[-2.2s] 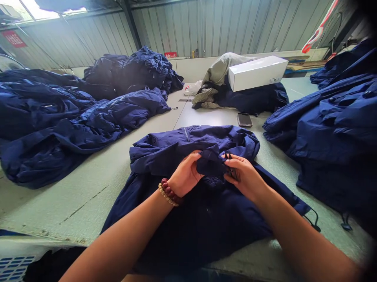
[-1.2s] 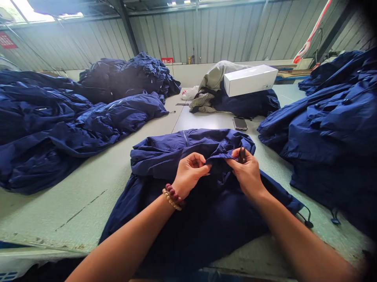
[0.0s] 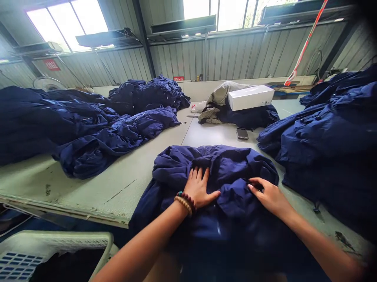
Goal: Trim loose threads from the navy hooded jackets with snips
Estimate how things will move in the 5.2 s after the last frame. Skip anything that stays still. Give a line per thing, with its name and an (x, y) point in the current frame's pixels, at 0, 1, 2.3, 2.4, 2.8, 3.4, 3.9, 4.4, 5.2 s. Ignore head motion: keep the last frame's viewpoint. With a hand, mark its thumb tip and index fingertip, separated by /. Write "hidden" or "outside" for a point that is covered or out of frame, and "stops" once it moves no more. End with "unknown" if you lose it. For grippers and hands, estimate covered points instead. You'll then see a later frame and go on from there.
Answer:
navy hooded jacket: (218, 208) (218, 196) (217, 197) (217, 196) (218, 194) (218, 194) (218, 195) (220, 190) (218, 187)
black thread snips: (257, 186) (238, 154) (236, 157) (237, 153) (226, 162) (226, 160) (228, 159) (232, 155) (233, 153)
left hand: (221, 192)/(208, 168) (204, 161)/(203, 159) (209, 160)/(206, 157) (212, 161)/(213, 153) (211, 162)/(210, 154) (210, 160)/(209, 153) (213, 159)/(209, 155) (216, 155)/(215, 158) (218, 154)/(215, 159)
right hand: (248, 184)/(247, 181) (231, 155)/(232, 153) (229, 157)/(230, 152) (228, 154)/(229, 148) (217, 169)/(218, 158) (219, 160)/(221, 160) (220, 158)/(221, 158) (224, 154)/(225, 150) (224, 152)/(225, 150)

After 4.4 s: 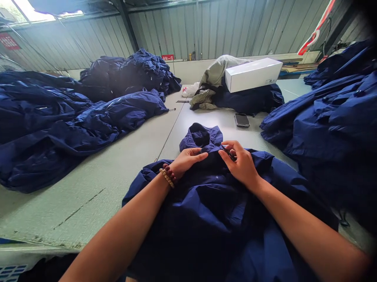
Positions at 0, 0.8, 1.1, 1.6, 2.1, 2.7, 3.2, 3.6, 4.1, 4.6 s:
black thread snips: (232, 154) (233, 152) (226, 158) (227, 157) (226, 157) (228, 154) (229, 156) (228, 158) (231, 156) (220, 160)
left hand: (210, 155)/(209, 157) (212, 154)/(209, 160) (210, 150)/(205, 160) (214, 154)/(207, 163) (215, 155)/(210, 164) (216, 153)/(210, 162) (212, 155)/(214, 148) (213, 155)/(214, 155) (208, 153)/(209, 153) (206, 154)/(208, 154)
right hand: (220, 152)/(221, 146) (221, 151)/(222, 147) (215, 156)/(216, 152) (216, 155)/(218, 152) (217, 156)/(217, 153) (218, 155)/(220, 148) (217, 155)/(216, 153) (215, 156)/(215, 155) (220, 153)/(221, 147) (217, 160)/(213, 152)

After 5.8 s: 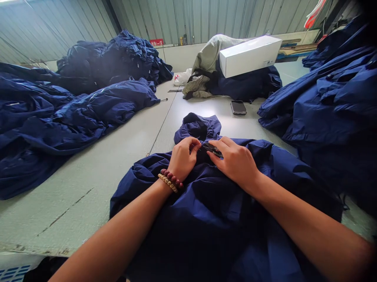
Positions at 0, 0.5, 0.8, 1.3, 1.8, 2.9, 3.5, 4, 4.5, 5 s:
navy hooded jacket: (212, 204) (213, 203) (213, 202) (213, 201) (213, 202) (211, 199) (213, 198) (215, 196) (223, 214) (223, 214)
black thread snips: (213, 150) (209, 149) (208, 149) (208, 148) (208, 147) (220, 146) (225, 141) (226, 145) outside outside
left hand: (199, 145)/(201, 146) (198, 145)/(200, 146) (197, 145)/(200, 145) (198, 145)/(201, 146) (198, 146)/(201, 146) (208, 144)/(205, 147) (198, 143)/(198, 141) (211, 154)/(213, 148) outside outside
right hand: (211, 152)/(209, 143) (207, 150)/(205, 144) (205, 148)/(203, 143) (206, 147)/(202, 142) (206, 146)/(203, 144) (208, 146)/(206, 146) (214, 144)/(215, 146) (217, 148)/(219, 149) outside outside

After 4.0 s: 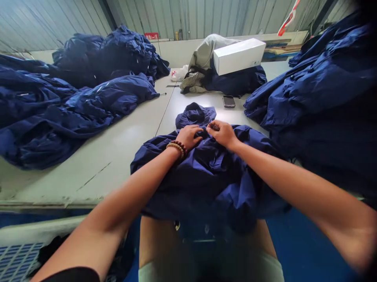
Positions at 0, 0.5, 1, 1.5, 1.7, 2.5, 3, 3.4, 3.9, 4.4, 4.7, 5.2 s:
black thread snips: (214, 127) (253, 266) (245, 254) (286, 204) (231, 131) (215, 130) (224, 121) (221, 124) (224, 121) stops
left hand: (203, 136)/(205, 132) (224, 264)/(221, 267) (219, 253)/(219, 253) (202, 184)/(207, 182) (199, 131)/(200, 125) (200, 130)/(194, 125) (209, 138)/(208, 135) (207, 138)/(210, 142) (206, 136)/(202, 133) (207, 130)/(207, 130) (206, 128)/(206, 130) (206, 131)/(205, 127)
right hand: (207, 129)/(208, 131) (238, 268)/(240, 273) (235, 253)/(230, 244) (252, 193)/(243, 187) (216, 130)/(211, 129) (208, 130)/(207, 127) (215, 118)/(215, 120) (210, 124)/(220, 132) (213, 120)/(223, 129) (208, 122)/(216, 130) (209, 121)/(218, 130) (211, 120)/(217, 129)

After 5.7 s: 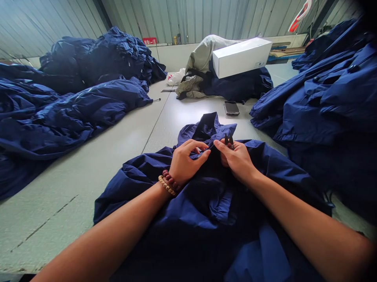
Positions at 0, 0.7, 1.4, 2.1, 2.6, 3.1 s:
navy hooded jacket: (212, 200) (208, 200) (202, 181) (220, 221) stops
black thread snips: (229, 142) (223, 143) (209, 121) outside outside outside
left hand: (208, 151)/(208, 149) (199, 140)/(200, 148) (195, 121)/(195, 123) outside outside outside/(159, 259)
right hand: (214, 140)/(223, 150) (211, 142)/(220, 151) (203, 122)/(210, 129) outside outside outside

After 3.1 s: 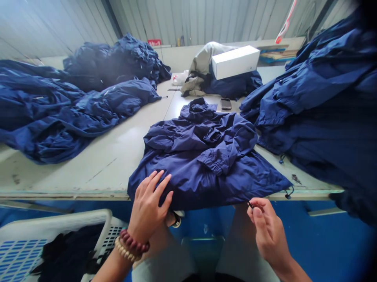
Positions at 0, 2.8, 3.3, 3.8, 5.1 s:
navy hooded jacket: (203, 157) outside outside (292, 90) hidden
navy hooded jacket: (115, 102) (115, 102) (115, 102) (115, 102) (114, 115)
right hand: (255, 208)/(249, 203) outside unknown

